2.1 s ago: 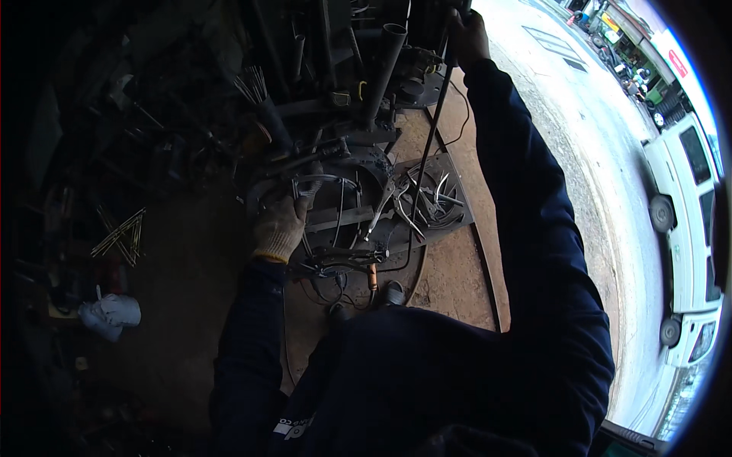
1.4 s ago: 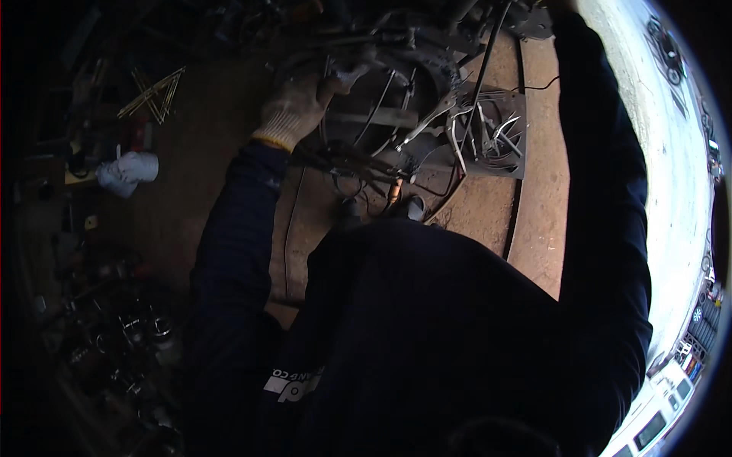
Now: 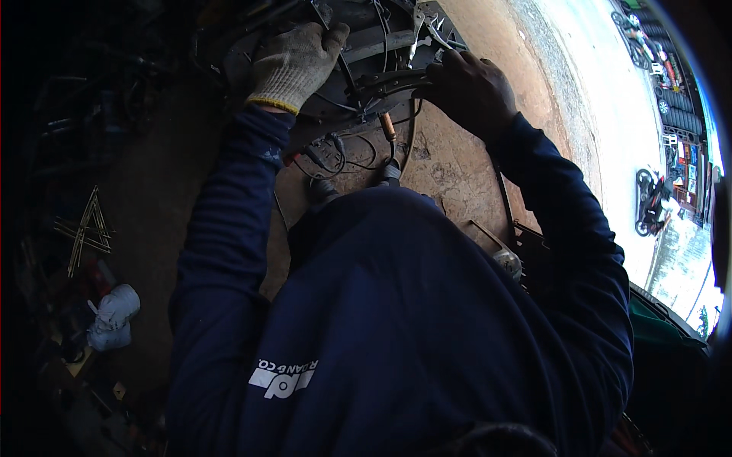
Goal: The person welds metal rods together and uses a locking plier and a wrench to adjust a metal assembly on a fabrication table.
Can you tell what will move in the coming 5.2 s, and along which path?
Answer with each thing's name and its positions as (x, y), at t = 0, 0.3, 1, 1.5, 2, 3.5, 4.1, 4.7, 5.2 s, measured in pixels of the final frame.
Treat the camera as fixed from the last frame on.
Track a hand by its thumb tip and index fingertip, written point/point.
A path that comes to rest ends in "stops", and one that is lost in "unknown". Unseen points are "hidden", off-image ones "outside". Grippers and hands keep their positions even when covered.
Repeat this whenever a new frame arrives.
dark steel locking pliers: (398, 82) (396, 82) (417, 77) (422, 74) (422, 75) (436, 81) (413, 114) outside outside
left hand: (344, 27)/(315, 43) (338, 30)/(310, 43) (416, 61)/(408, 37) (420, 84)/(419, 75) (420, 84)/(420, 77) (422, 94)/(426, 73) (446, 97)/(464, 70) outside (292, 3)/outside
right hand: (420, 92)/(432, 77) (412, 92)/(426, 75) (416, 94)/(429, 77) (422, 93)/(432, 76) (421, 93)/(434, 77) (423, 111)/(442, 113) (465, 76)/(471, 71) (459, 152)/(461, 146) (445, 164)/(451, 158)

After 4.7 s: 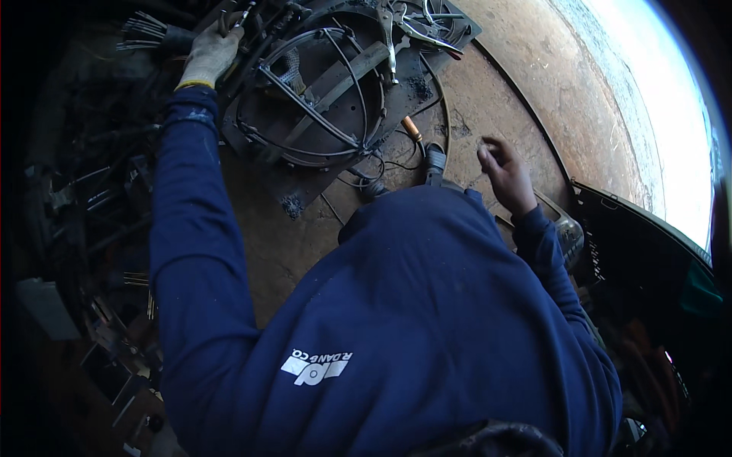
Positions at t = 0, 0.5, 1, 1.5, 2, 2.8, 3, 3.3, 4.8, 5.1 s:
dark steel locking pliers: (234, 21) (267, 27) (256, 51) stops
small silver locking pliers: hidden hidden (273, 11) (263, 22) (274, 17) outside (410, 14) (419, 33) hidden hidden
left hand: (241, 27)/(237, 20) (259, 50)/(250, 21) (250, 128)/(227, 119) (315, 129)/(300, 131) (318, 127)/(304, 127) (308, 133)/(299, 139) (308, 131)/(299, 137) (310, 134)/(300, 141) (314, 136)/(310, 141) (314, 137)/(313, 140)
right hand: (478, 152)/(481, 140) (468, 166)/(475, 155) (446, 36)/(446, 32) (268, 38)/(262, 32) (275, 30)/(269, 27) (417, 17)/(418, 30) (421, 45)/(428, 54) (439, 50)/(446, 54) (295, 39)/(280, 24) (279, 19)/(283, 17)

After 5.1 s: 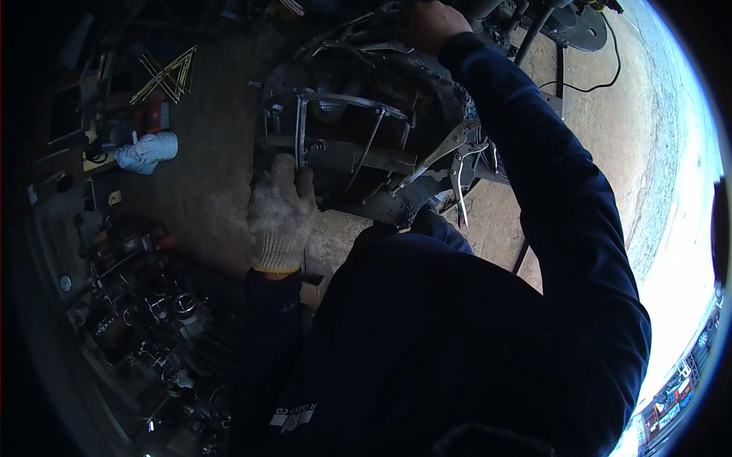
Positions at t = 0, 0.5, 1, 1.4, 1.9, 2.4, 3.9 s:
dark steel locking pliers: (364, 48) (364, 48) (339, 43) (455, 103) (547, 182) (507, 124) hidden
left hand: (302, 173)/(298, 177) (306, 174)/(300, 175) (308, 169)/(297, 171) (307, 167)/(298, 165) (303, 172)/(295, 168) (295, 170)/(286, 164) (303, 167)/(299, 170)
right hand: (410, 26)/(417, 26) (404, 33)/(409, 18) (358, 50)/(371, 44) (387, 28)/(388, 18) (541, 209)/(541, 212) (499, 132)/(512, 136) (370, 30)/(372, 24)

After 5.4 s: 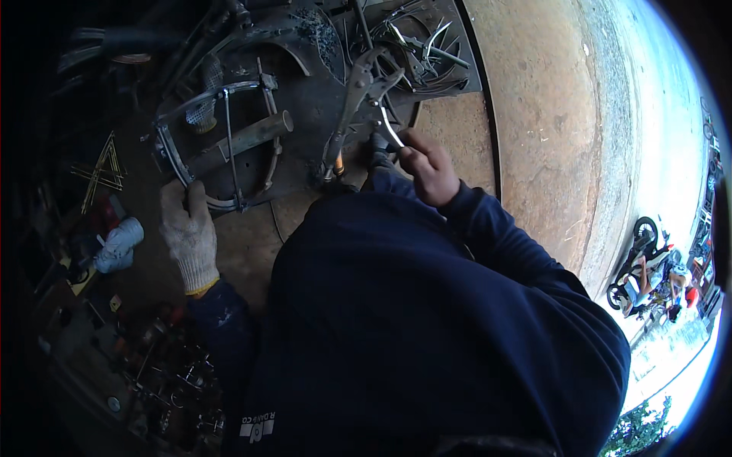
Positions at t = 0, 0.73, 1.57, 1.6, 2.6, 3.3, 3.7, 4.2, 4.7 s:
large locking pliers with red release lever: (364, 101) (363, 84) (337, 80) (331, 83) (263, 192) (269, 151) (284, 144) (370, 83) (428, 51)
left hand: (196, 182)/(188, 182) (193, 185)/(184, 184) (189, 190)/(176, 182) (194, 183)/(184, 172) (336, 201)/(308, 183) (261, 117)/(263, 106) (254, 119)/(283, 133) (291, 124)/(278, 105) (217, 162)/(174, 151)
right hand: (397, 149)/(391, 147) (446, 137)/(393, 138) (436, 135)/(386, 138) (434, 136)/(384, 138) (412, 131)/(367, 96) (398, 146)/(372, 102) (402, 139)/(358, 91) (402, 94)/(398, 98) (437, 59)/(450, 65)

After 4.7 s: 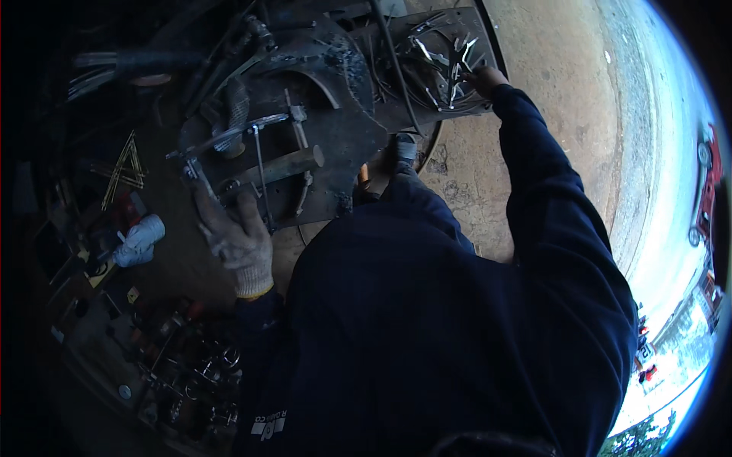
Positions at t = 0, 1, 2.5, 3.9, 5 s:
open-ended steel wrench: hidden (222, 73) (263, 12) (233, 125) (240, 93)
left hand: (248, 191)/(204, 176) (250, 181)/(220, 166) (228, 179)/(194, 169) (187, 198)/(176, 194) (218, 152)/(214, 167)
right hand: (465, 76)/(477, 81) (253, 54)/(254, 49) outside (223, 88)/(226, 78) (206, 40)/(210, 55)

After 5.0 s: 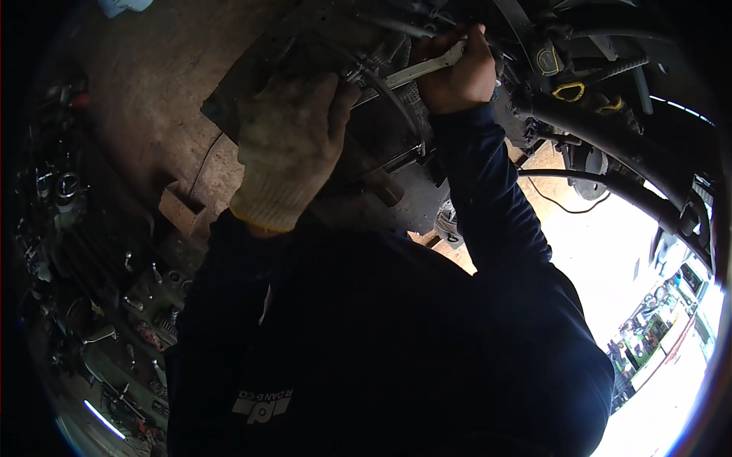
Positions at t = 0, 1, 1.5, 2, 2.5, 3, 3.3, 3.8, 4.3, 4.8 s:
open-ended steel wrench: (409, 73) (382, 51) (388, 97) (383, 76) (389, 93) (361, 60) (313, 33) (373, 82) (377, 85) (379, 92)
left hand: (355, 92)/(332, 93) (268, 75)/(269, 49) (268, 75)/(273, 53) (284, 77)/(290, 50) (298, 80)/(294, 51) (326, 80)/(317, 66) (311, 80)/(307, 65) (298, 78)/(293, 57) (307, 80)/(306, 61) (316, 86)/(311, 66)
right hand: (473, 25)/(454, 32) outside (491, 67)/(474, 65) (481, 14)/(461, 19) (494, 62)/(478, 66) outside outside (478, 41)/(465, 48) (470, 42)/(458, 48) (473, 33)/(444, 30)

